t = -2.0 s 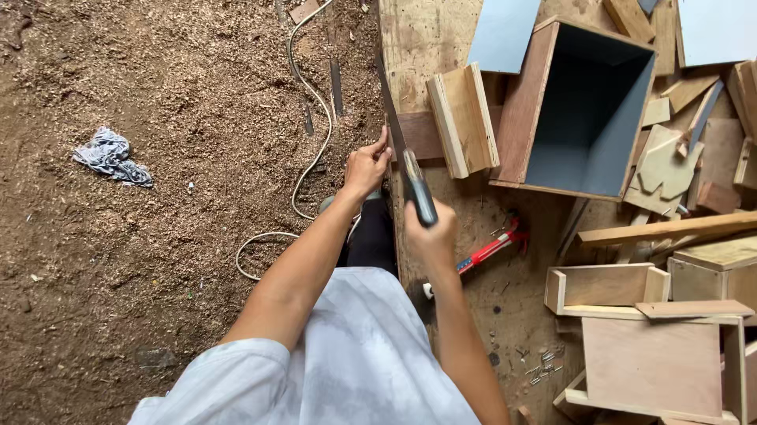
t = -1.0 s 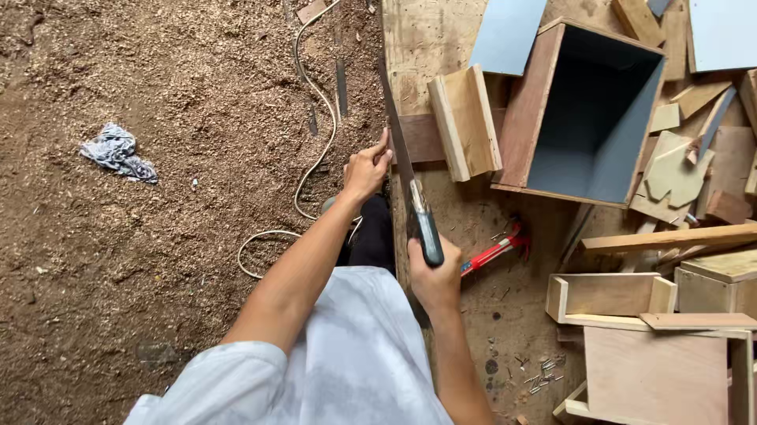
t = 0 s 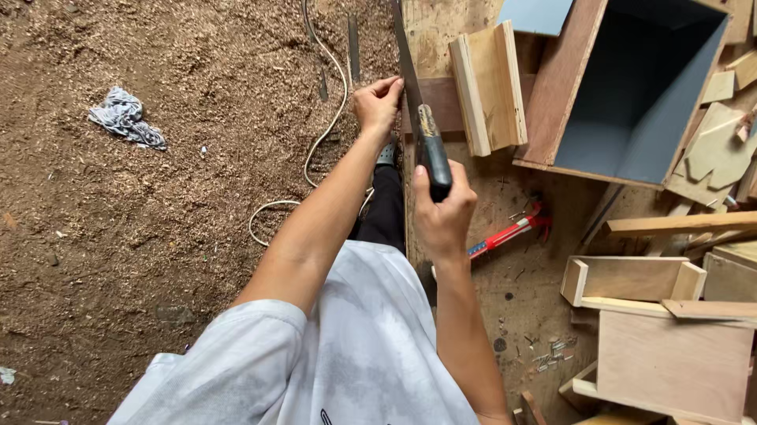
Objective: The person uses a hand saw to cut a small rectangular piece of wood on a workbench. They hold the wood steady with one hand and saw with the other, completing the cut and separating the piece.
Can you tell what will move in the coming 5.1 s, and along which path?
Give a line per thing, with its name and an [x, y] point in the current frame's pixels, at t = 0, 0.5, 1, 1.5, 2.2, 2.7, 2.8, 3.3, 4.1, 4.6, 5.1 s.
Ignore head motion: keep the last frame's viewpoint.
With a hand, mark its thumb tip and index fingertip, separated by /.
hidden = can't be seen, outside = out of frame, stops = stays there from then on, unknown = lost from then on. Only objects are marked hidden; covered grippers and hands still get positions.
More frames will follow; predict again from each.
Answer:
hand saw with black handle: [418, 100] [415, 97] [420, 116] [419, 120] [405, 98] [401, 87] [403, 89] [415, 107] [412, 97] stops
left hand: [398, 80]/[397, 76] [402, 88]/[402, 84] [400, 104]/[400, 99] [399, 106]/[398, 100] [399, 112]/[398, 107] [398, 110]/[396, 100] [398, 109]/[395, 97] [399, 108]/[397, 99] [397, 112]/[396, 104] [399, 114]/[397, 107] [401, 117]/[399, 110]
right hand: [420, 164]/[431, 159] [418, 165]/[436, 155] [436, 178]/[454, 167] [433, 176]/[453, 163] [416, 121]/[436, 105] [422, 138]/[440, 125] [422, 140]/[439, 129] [438, 148]/[460, 138] [440, 130]/[459, 120] stops

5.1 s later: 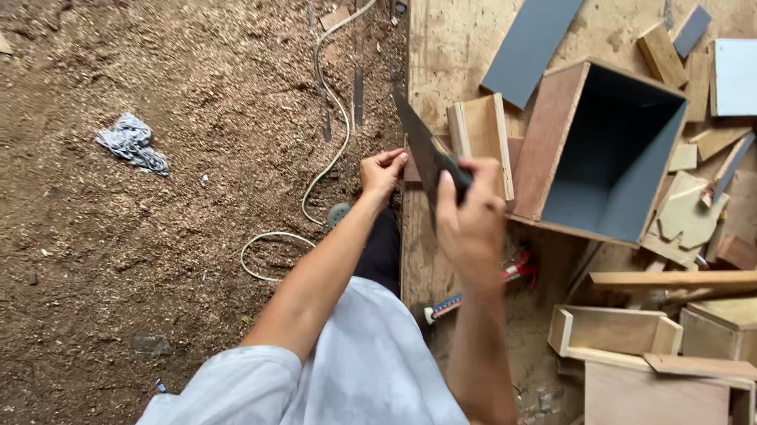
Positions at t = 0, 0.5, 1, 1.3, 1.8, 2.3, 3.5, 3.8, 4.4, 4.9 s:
hand saw with black handle: [427, 146] [425, 152] [419, 146] [415, 135] [417, 133] [416, 135] [424, 163] [418, 143] stops
right hand: [450, 177]/[466, 168] [445, 184]/[463, 174] [440, 185]/[458, 175] [430, 168]/[449, 160] [427, 161]/[445, 152] [428, 170]/[446, 160] [445, 198]/[461, 189] [428, 171]/[446, 160] [433, 175]/[450, 166] [429, 182]/[447, 171]

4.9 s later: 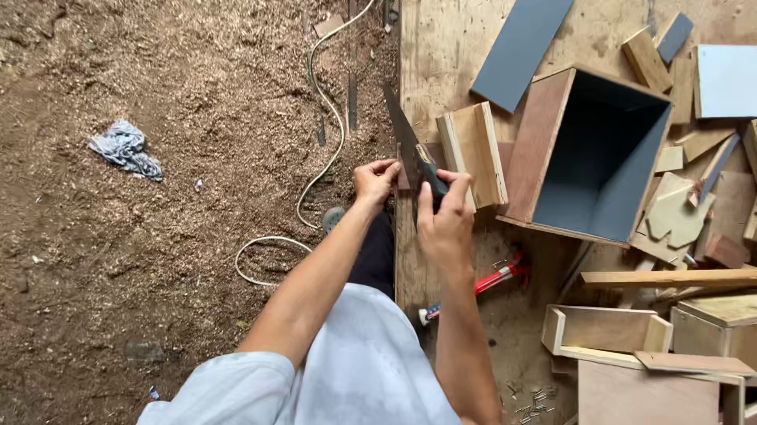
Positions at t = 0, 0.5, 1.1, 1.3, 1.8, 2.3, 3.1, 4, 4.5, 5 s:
hand saw with black handle: [413, 149] [411, 147] [416, 150] [417, 151] [432, 146] [438, 151] [432, 155] [425, 151] [428, 164] [434, 173]
left hand: [400, 168]/[398, 164] [401, 169]/[401, 165] [401, 168]/[400, 162] [402, 185]/[399, 165] [410, 184]/[409, 167] [411, 186]/[411, 170] [405, 193]/[408, 180] [407, 218]/[407, 191] [402, 216]/[396, 208] [401, 215]/[395, 206]
right hand: [428, 187]/[446, 176] [421, 184]/[439, 175] [426, 182]/[443, 172] [436, 188]/[454, 179] [442, 182]/[458, 175] [446, 182]/[460, 175] [446, 184]/[458, 179] [442, 178]/[456, 172] [444, 192]/[462, 185] [450, 192]/[467, 183]

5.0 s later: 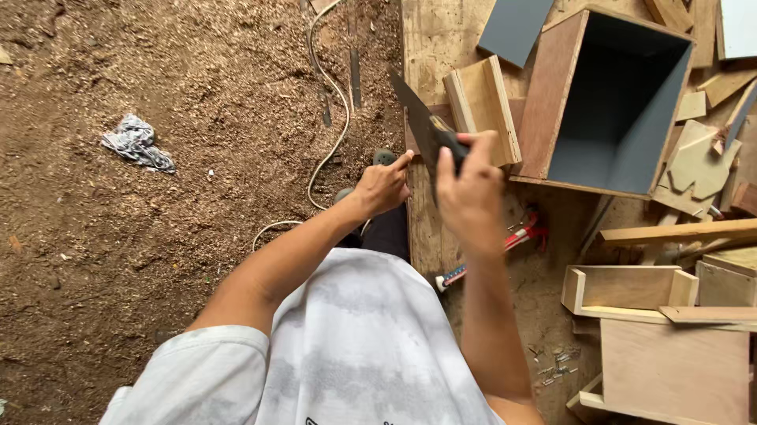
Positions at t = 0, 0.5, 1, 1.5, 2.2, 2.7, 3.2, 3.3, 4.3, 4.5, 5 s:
hand saw with black handle: [427, 128] [414, 107] [417, 101] [425, 98] [429, 114] [422, 98] [424, 107] [422, 104] [426, 127] [412, 107] [413, 110]
left hand: [402, 184]/[396, 175] [400, 158]/[409, 151] [404, 152]/[410, 146] [396, 153]/[405, 143] [395, 161]/[403, 142] [395, 165]/[401, 144] [398, 168]/[403, 146] [397, 170]/[402, 147] [395, 179]/[399, 147] [398, 175]/[403, 150] [393, 147]/[400, 147]
right hand: [445, 145]/[463, 135] [423, 136]/[438, 128] [428, 131]/[438, 123] [444, 128]/[457, 123] [454, 144]/[471, 135] [438, 133]/[454, 124] [439, 135]/[455, 128] [441, 137]/[456, 130] [447, 150]/[467, 139] [426, 129]/[441, 119] [431, 138]/[444, 128]

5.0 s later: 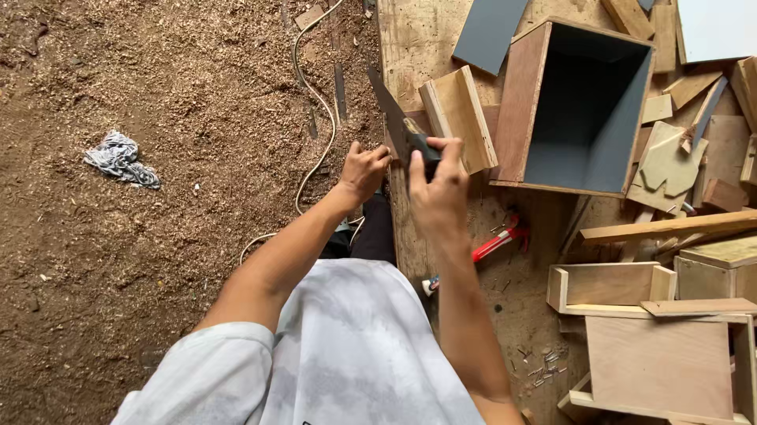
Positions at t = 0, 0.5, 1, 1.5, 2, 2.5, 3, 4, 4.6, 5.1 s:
hand saw with black handle: [400, 125] [392, 109] [398, 124] [394, 120] [392, 131] [388, 111] [405, 142] [387, 117] [383, 116] [384, 123]
right hand: [418, 152]/[431, 142] [411, 137]/[426, 128] [421, 146]/[437, 137] [413, 156]/[429, 141] [407, 159]/[423, 145] [407, 138]/[421, 125] [429, 169]/[446, 156] [399, 144]/[414, 132] stops

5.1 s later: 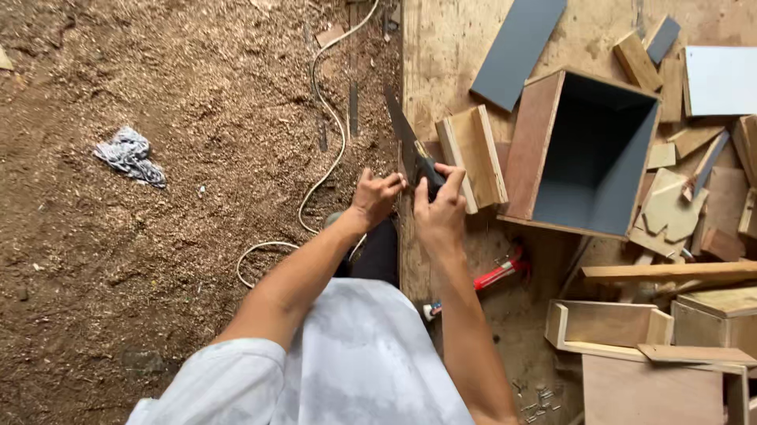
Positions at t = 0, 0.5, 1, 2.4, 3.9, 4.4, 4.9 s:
hand saw with black handle: [410, 144] [409, 140] [416, 147] [419, 160] [417, 144] [411, 139] [426, 166]
right hand: [421, 165]/[438, 153] [424, 170]/[440, 158] [430, 182]/[447, 171] [437, 192]/[456, 180] [425, 168]/[441, 158] [422, 171]/[440, 161] [450, 203]/[468, 194]

